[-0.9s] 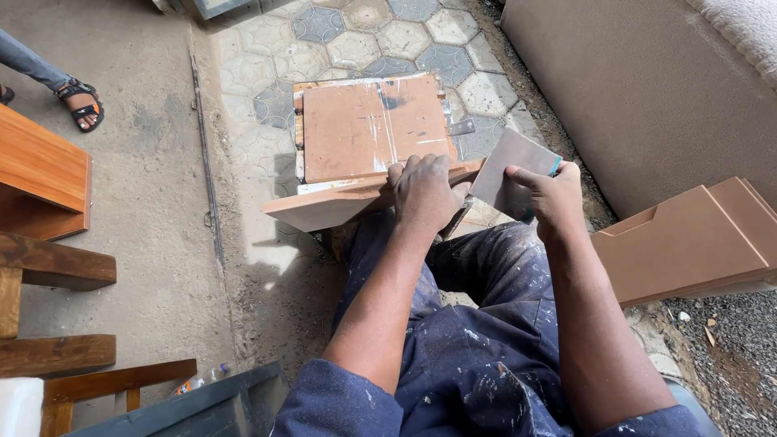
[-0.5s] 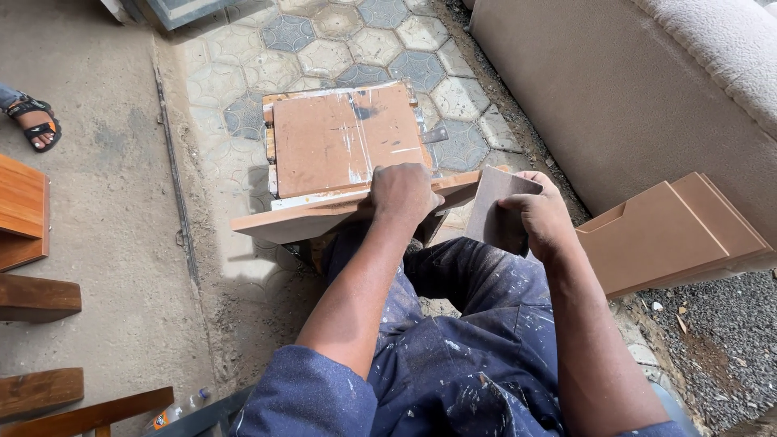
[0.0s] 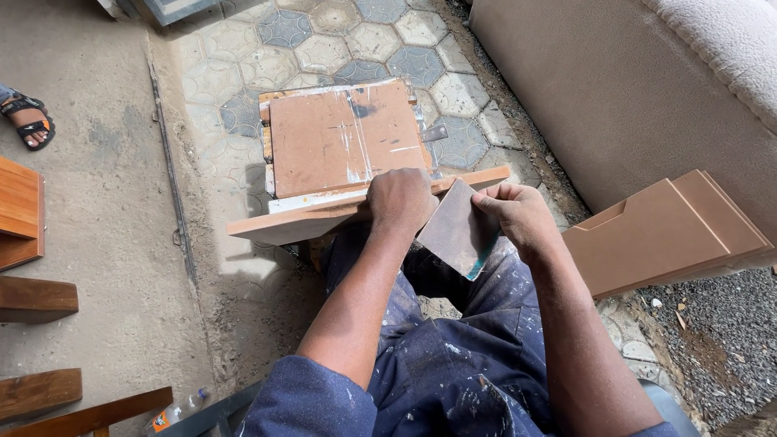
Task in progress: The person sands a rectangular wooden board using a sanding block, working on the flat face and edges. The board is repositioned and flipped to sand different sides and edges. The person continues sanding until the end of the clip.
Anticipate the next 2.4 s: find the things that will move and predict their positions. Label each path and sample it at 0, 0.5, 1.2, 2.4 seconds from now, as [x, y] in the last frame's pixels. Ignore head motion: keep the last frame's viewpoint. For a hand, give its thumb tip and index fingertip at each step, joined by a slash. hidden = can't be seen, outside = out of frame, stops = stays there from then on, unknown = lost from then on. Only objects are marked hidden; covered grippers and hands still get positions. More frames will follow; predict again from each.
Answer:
sanding block with blue edge: [460, 228] [458, 218] [477, 204] [443, 207]
right hand: [472, 199]/[476, 203] [479, 180]/[481, 206] [490, 172]/[493, 188] [458, 182]/[454, 195]

